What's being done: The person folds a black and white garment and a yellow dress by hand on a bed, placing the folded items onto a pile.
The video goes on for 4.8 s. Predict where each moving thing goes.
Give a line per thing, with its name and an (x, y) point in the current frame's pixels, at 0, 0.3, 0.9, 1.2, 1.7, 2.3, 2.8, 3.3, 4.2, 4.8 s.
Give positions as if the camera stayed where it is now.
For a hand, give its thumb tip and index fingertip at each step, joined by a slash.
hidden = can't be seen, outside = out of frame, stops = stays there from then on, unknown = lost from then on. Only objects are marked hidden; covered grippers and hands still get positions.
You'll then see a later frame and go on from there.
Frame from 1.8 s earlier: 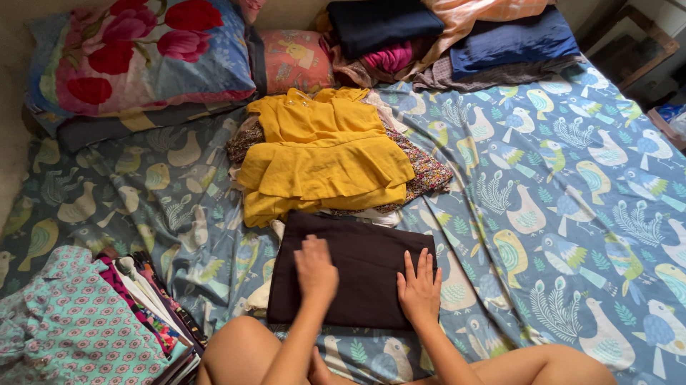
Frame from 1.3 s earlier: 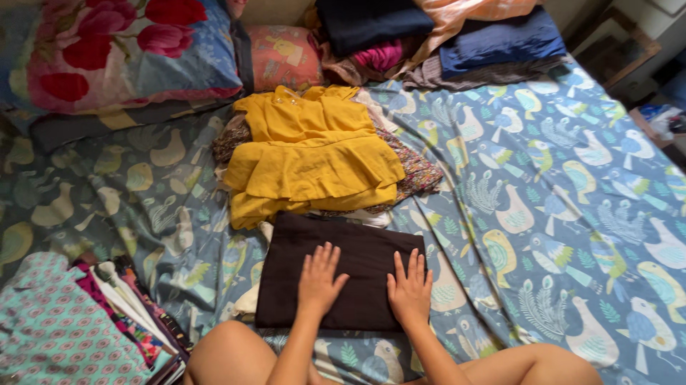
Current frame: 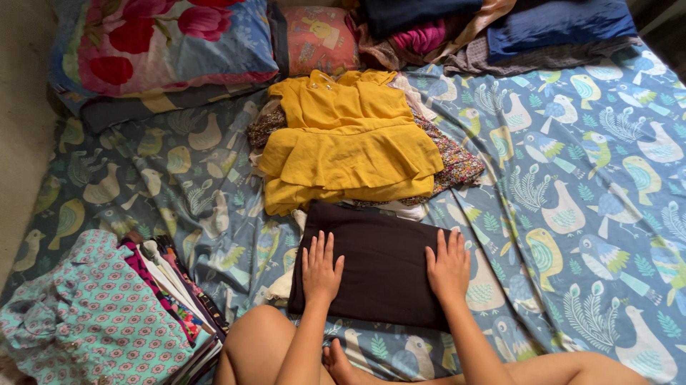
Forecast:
black and white garment: (375, 265) (375, 265) (375, 265) (375, 265) (375, 265) (378, 273) (398, 280) (416, 290) (387, 287) (386, 284)
left hand: (342, 256)/(330, 233) (344, 254)/(332, 232) (405, 241)/(401, 217) (349, 222)/(339, 206) (350, 271)/(333, 248) (352, 276)/(337, 252) (368, 290)/(354, 263) (376, 285)/(378, 274) (354, 285)/(351, 276) (371, 280)/(359, 257)
right hand: (428, 250)/(442, 231) (435, 261)/(454, 242) (434, 261)/(452, 241) (432, 262)/(449, 241) (433, 263)/(451, 242) (450, 272)/(459, 269) (461, 289)/(464, 279) (462, 286)/(485, 268) (412, 306)/(419, 286) (392, 308)/(402, 282)

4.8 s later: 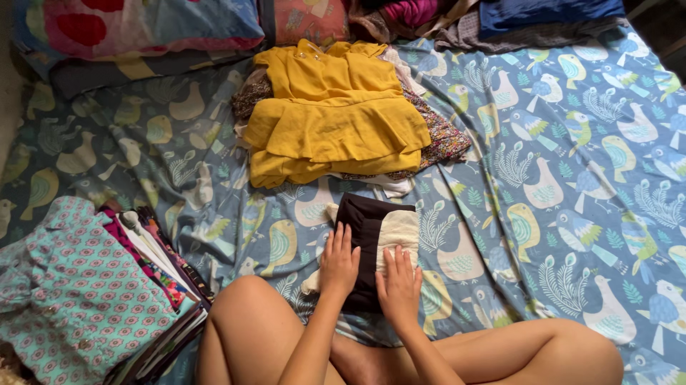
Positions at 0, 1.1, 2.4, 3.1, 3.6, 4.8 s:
black and white garment: (373, 251) (372, 255) (372, 255) (370, 257) (372, 258) (399, 255)
left hand: (359, 248)/(347, 225) (359, 250)/(346, 228) (358, 251)/(346, 229) (356, 253)/(345, 230) (354, 253)/(343, 231) (329, 249)/(344, 251)
right hand: (378, 274)/(388, 249) (398, 243)/(412, 223) (400, 247)/(416, 227) (397, 257)/(425, 244) (386, 261)/(400, 248) (396, 304)/(393, 280)

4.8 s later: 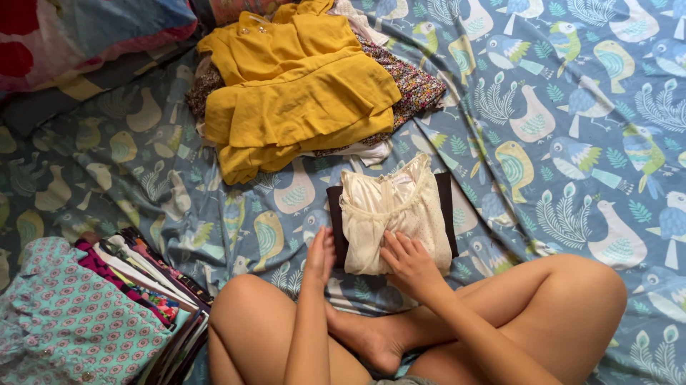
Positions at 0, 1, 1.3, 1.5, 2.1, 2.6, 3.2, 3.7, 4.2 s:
left hand: (322, 227)/(338, 224) (354, 246)/(352, 252) (351, 248)/(348, 254) (350, 252)/(347, 253) (354, 207)/(346, 215) (354, 203)/(351, 204) (335, 225)/(336, 225) (351, 252)/(346, 253) (344, 257)/(337, 258)
right hand: (393, 269)/(385, 247) (433, 227)/(436, 226) (431, 230)/(434, 227) (437, 242)/(438, 233) (437, 200)/(438, 205) (439, 199)/(437, 205) (444, 209)/(449, 212) (443, 252)/(451, 251) (441, 252)/(454, 251)

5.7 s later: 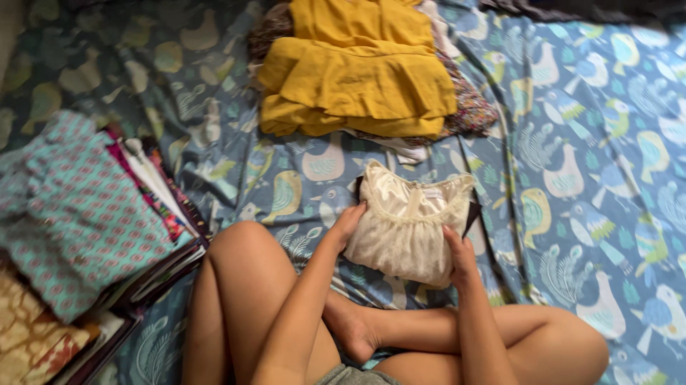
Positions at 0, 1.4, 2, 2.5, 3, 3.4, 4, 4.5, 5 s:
black and white garment: (412, 227) (249, 155) (237, 157) (226, 169) stops
left hand: (364, 203)/(374, 212) (161, 152)/(157, 155) (229, 132)/(200, 121) (265, 154)/(236, 132) (273, 117)/(245, 93) (295, 118)/(269, 96) (401, 165)/(383, 134) (441, 165)/(440, 143) (439, 141)/(431, 133)
right hand: (445, 228)/(438, 226) (262, 126)/(264, 130) (299, 153)/(299, 148) (313, 184)/(327, 168) (287, 122)/(295, 110) (326, 128)/(332, 120) (448, 176)/(445, 170) (505, 192)/(494, 188) (490, 185)/(479, 184)

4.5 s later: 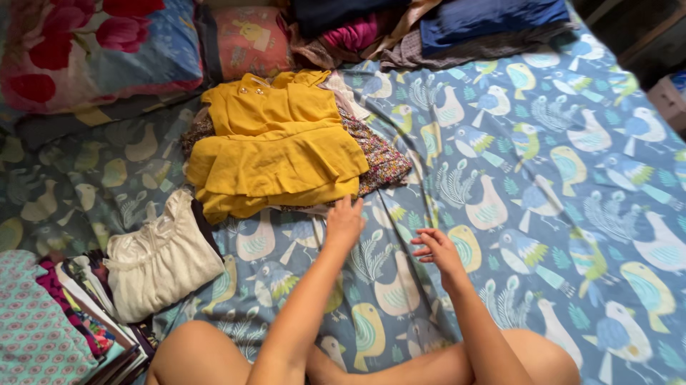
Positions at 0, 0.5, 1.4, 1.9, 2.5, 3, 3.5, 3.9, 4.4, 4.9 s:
yellow peplum dress: (275, 148) (278, 149) (323, 220) (347, 288) (366, 291) (361, 288) (360, 279) (389, 204) (426, 152) (403, 213)
left hand: (364, 219)/(360, 198) (353, 198)/(343, 193) (407, 329)/(410, 323) (397, 290)/(377, 292) (329, 292)/(326, 276) (313, 239)/(303, 231) (304, 218)/(296, 195) (282, 126)/(286, 122) (264, 181)/(269, 180) (318, 272)/(318, 256)
right hand: (425, 235)/(419, 232) (413, 229)/(406, 229) (387, 276)/(381, 269) (410, 358)/(393, 339) (454, 334)/(446, 315) (451, 316)/(432, 287) (445, 285)/(438, 284) (526, 179)/(516, 165) (523, 226)/(520, 218) (398, 259)/(406, 237)

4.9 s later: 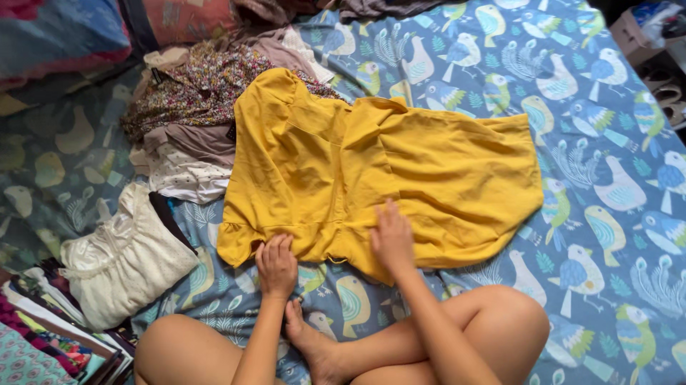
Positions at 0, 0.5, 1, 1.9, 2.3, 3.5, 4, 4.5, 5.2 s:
yellow peplum dress: (375, 182) (351, 166) (351, 166) (351, 166) (363, 177) (415, 189) (402, 192) (392, 197) (388, 193)
left hand: (292, 253)/(290, 236) (294, 245)/(287, 221) (294, 246)/(288, 223) (311, 267)/(306, 247) (308, 264)/(301, 244) (318, 258)/(315, 255) (251, 271)/(248, 268) (262, 269)/(257, 267) (210, 270)/(218, 253)
right hand: (374, 230)/(381, 207) (358, 236)/(357, 211) (358, 240)/(358, 217) (370, 238)/(368, 222) (450, 247)/(447, 229) (533, 203)/(544, 200) (448, 246)/(452, 230) (432, 260)/(437, 241) (525, 217)/(523, 212)

